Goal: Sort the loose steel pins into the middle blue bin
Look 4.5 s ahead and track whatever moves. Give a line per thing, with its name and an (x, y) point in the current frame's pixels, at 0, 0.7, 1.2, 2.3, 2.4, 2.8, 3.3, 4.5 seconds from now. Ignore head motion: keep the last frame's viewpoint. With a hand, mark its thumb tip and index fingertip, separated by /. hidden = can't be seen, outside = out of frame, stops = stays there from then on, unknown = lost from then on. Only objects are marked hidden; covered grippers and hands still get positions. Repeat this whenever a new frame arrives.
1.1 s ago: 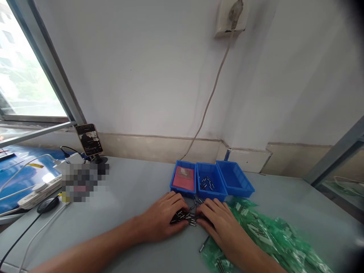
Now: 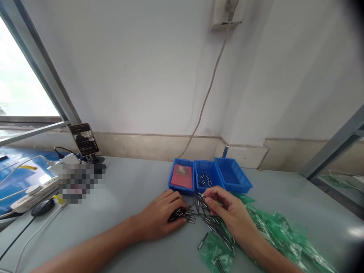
steel pin: (201, 196) (201, 201) (210, 186) hidden hidden hidden hidden hidden
right hand: (204, 195)/(203, 198) (203, 203)/(207, 207) (207, 191)/(211, 201) (199, 214)/(199, 218) (199, 215)/(199, 219) (197, 217)/(198, 221) (195, 215)/(197, 220) (203, 210)/(208, 218)

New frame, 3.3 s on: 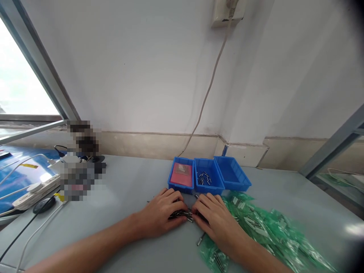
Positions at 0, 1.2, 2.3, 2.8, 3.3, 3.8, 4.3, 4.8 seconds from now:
steel pin: hidden (197, 204) (208, 184) (205, 188) (210, 181) hidden hidden hidden
right hand: (195, 212)/(196, 217) (202, 208)/(208, 216) (211, 186)/(205, 187) (207, 190)/(207, 193) (215, 180)/(211, 188) (193, 220)/(194, 210) (197, 211)/(198, 217) (195, 210)/(196, 213)

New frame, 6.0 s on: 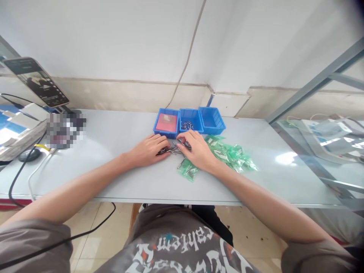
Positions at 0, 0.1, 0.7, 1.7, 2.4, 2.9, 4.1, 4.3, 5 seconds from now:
steel pin: hidden hidden hidden hidden hidden hidden (177, 148) (179, 141) (190, 137)
left hand: (170, 152)/(167, 150) (170, 152)/(168, 150) (170, 152)/(169, 150) (169, 153)/(173, 145) (169, 151)/(173, 145) (170, 156)/(167, 147) (170, 163)/(173, 146) (169, 154)/(171, 146) (170, 165)/(173, 148)
right hand: (179, 144)/(177, 141) (173, 161)/(168, 159) (161, 220)/(154, 224) unknown

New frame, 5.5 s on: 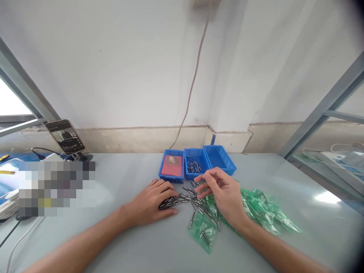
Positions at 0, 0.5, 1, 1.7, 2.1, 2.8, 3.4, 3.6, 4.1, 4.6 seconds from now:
steel pin: (204, 176) (201, 171) (195, 179) (193, 180) (197, 174) hidden hidden hidden hidden hidden
steel pin: hidden hidden hidden hidden hidden (184, 194) (195, 183) (193, 183) (198, 176) (192, 180)
left hand: (177, 212)/(179, 198) (175, 204)/(176, 194) (175, 204)/(174, 196) (175, 204)/(175, 199) (175, 204)/(175, 200) (174, 204)/(174, 200) (174, 205)/(180, 198) (175, 206)/(180, 200) (176, 206)/(179, 200) (175, 202)/(179, 199)
right hand: (204, 171)/(203, 180) (205, 170)/(197, 172) (195, 178)/(197, 187) (194, 178)/(198, 189) (195, 176)/(194, 175) (189, 192)/(190, 198) (196, 183)/(196, 188) (197, 182)/(201, 190) (199, 176)/(197, 179) (196, 180)/(197, 184)

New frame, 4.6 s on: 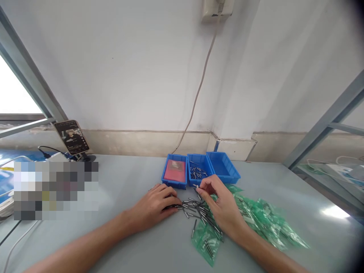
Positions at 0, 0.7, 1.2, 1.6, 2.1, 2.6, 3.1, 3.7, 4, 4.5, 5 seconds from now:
steel pin: (196, 187) (193, 187) (203, 173) hidden hidden hidden hidden hidden hidden hidden hidden
steel pin: hidden hidden hidden hidden (189, 201) (197, 188) (195, 189) (195, 185) (207, 174) hidden hidden
right hand: (200, 186)/(201, 191) (198, 188)/(200, 194) (207, 176)/(202, 175) (190, 208)/(191, 208) (193, 198)/(194, 203) (200, 188)/(198, 192) (198, 189)/(198, 192) (200, 185)/(201, 189) (209, 173)/(208, 186) (189, 206)/(190, 199) (192, 203)/(195, 205)

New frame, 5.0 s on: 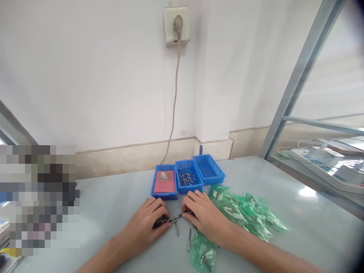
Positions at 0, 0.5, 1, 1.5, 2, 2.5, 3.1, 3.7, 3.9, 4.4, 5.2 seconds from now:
steel pin: (179, 216) (179, 215) (182, 205) (187, 192) (184, 193) (186, 194) (184, 191) hidden hidden hidden hidden
left hand: (169, 221)/(167, 221) (168, 221)/(167, 221) (168, 222)/(168, 221) (169, 222)/(168, 220) (168, 222)/(168, 220) (168, 223)/(169, 220) (168, 223)/(169, 221) (168, 223)/(169, 221) (168, 222)/(169, 220) (168, 222)/(169, 221) (169, 222)/(171, 215)
right hand: (184, 212)/(187, 214) (185, 213)/(187, 214) (185, 204)/(185, 210) (190, 191)/(188, 196) (189, 192)/(188, 196) (190, 188)/(193, 204) (185, 192)/(192, 202) (184, 207)/(175, 204) (185, 212)/(175, 210) (182, 212)/(177, 200) (181, 215)/(179, 213)

